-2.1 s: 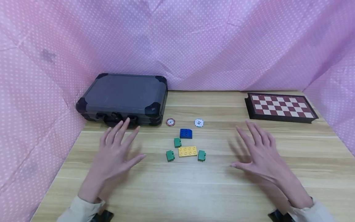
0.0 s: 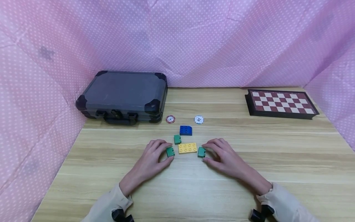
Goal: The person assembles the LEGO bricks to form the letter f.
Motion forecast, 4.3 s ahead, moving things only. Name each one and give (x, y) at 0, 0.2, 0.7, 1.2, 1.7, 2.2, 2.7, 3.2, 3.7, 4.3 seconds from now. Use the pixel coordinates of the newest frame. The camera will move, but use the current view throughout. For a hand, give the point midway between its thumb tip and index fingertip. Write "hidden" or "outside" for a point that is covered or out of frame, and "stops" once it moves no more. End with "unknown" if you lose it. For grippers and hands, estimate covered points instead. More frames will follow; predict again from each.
green LEGO brick: (170, 152) (170, 152) (170, 152) (171, 152) (173, 154) (177, 157) (179, 158) (180, 159) (181, 159) (183, 159)
left hand: (171, 153) (171, 153) (171, 153) (172, 154) (174, 157) (178, 158) (179, 159) (179, 160) (180, 161) (182, 161)

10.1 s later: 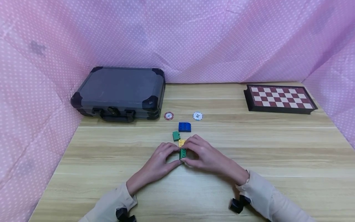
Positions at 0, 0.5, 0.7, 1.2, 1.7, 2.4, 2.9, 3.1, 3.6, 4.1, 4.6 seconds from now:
right hand: (179, 157) (180, 156) (180, 156) (178, 157) (179, 157) (178, 156) (179, 155) (183, 152) (189, 146) stops

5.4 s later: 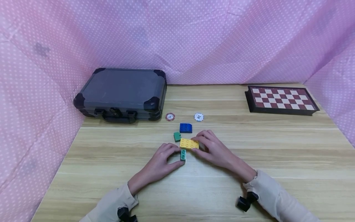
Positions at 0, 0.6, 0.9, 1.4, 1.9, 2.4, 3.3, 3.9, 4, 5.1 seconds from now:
yellow LEGO plate: (189, 144) (187, 149) (185, 152) stops
right hand: (191, 146) (188, 152) (187, 154) (186, 155) (186, 156) (186, 157) (186, 158) (186, 157) (186, 155) (182, 138)

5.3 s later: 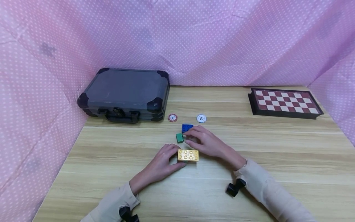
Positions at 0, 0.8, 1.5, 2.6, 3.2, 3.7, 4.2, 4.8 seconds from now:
green LEGO brick: (180, 138) (180, 138) (180, 138) (181, 139) (188, 138) (192, 139) (193, 143) (190, 146)
right hand: (184, 139) (181, 140) (180, 140) (181, 141) (189, 141) (193, 141) (193, 146) (190, 149)

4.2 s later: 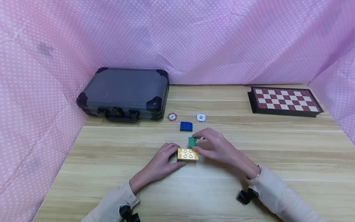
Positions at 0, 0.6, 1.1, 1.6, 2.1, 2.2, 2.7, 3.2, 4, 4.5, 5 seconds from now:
green LEGO brick: (192, 142) (190, 145) (188, 149) (187, 151) stops
right hand: (193, 145) (190, 148) (187, 151) (185, 154) (184, 154) (184, 154) (184, 153) (184, 155) (183, 155) (184, 153) (190, 142)

